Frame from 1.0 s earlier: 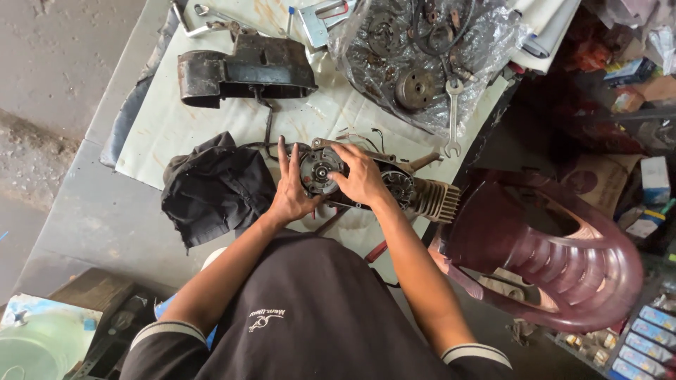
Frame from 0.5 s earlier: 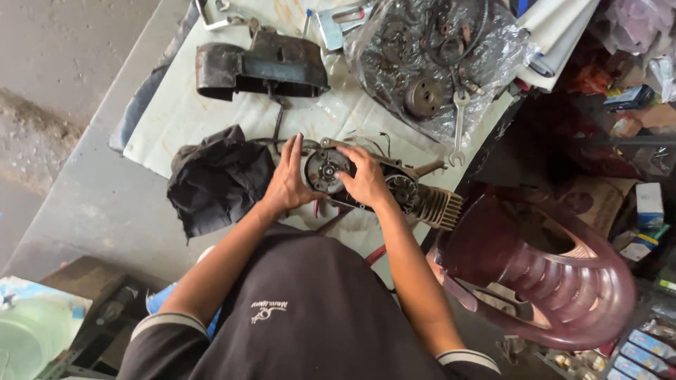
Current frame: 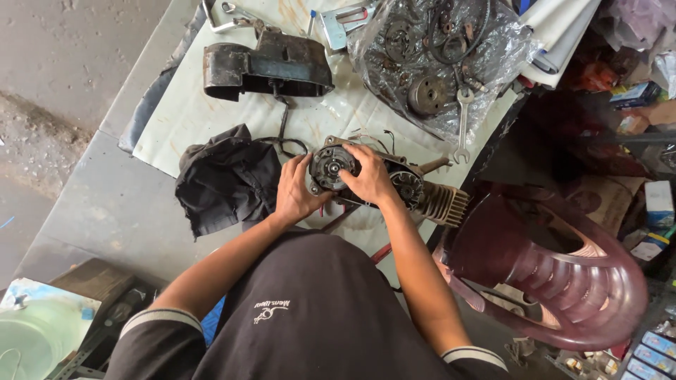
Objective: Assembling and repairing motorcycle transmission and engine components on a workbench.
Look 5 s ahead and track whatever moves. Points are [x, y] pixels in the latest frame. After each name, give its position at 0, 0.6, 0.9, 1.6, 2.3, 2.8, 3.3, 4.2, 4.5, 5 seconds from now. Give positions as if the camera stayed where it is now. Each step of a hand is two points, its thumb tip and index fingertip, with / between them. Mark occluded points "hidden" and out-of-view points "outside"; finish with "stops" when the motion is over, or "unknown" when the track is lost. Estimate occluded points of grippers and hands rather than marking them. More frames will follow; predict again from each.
small engine with open crankcase and finned cylinder: [384, 182] [380, 182] [380, 181] [383, 184] [390, 188] [392, 184] [396, 180] [404, 179] stops
round clutch plate assembly: [334, 168] [330, 165] [331, 164] [332, 168] [338, 171] [342, 168] [353, 168] stops
small dark clutch spring: hidden hidden hidden hidden hidden hidden hidden [410, 80] [413, 80] [418, 95]
left hand: [332, 196]/[310, 152] [326, 183]/[308, 148] [327, 182]/[312, 147] [324, 194]/[317, 138] [331, 199]/[337, 144] [335, 198]/[339, 142] [331, 193]/[346, 136] [338, 193]/[358, 141] [339, 196]/[350, 143] [337, 185]/[347, 145]
right hand: [341, 172]/[346, 145] [303, 170]/[346, 142] [306, 170]/[346, 140] [340, 195]/[363, 170] [352, 185]/[361, 167] [348, 176]/[362, 156] [384, 146]/[395, 135] [408, 81]/[413, 72] [410, 81]/[415, 78] [411, 96]/[408, 91]

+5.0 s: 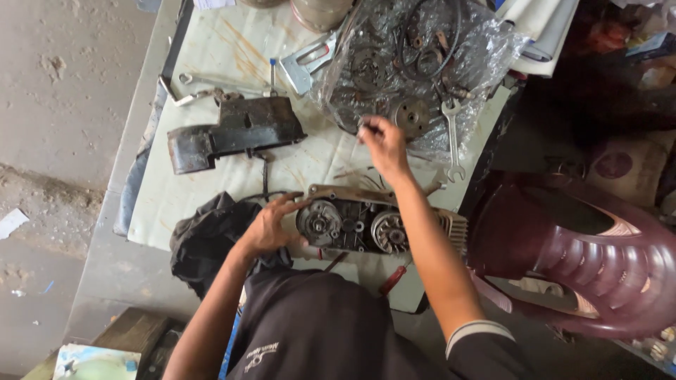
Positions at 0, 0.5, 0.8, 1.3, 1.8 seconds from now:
small engine with open crankcase and finned cylinder: [373, 224] [372, 225] [366, 227] [364, 226] [361, 230]
small dark clutch spring: [371, 128] [329, 211] [319, 213] [311, 213] [312, 216]
left hand: [303, 243]/[307, 198] [302, 233]/[297, 202] [300, 230]/[293, 204] [301, 222]/[295, 201] [303, 223]/[301, 206]
right hand: [362, 131]/[359, 125] [331, 216]/[329, 205] [322, 217]/[319, 209] [316, 217]/[313, 215] [317, 219]/[314, 209]

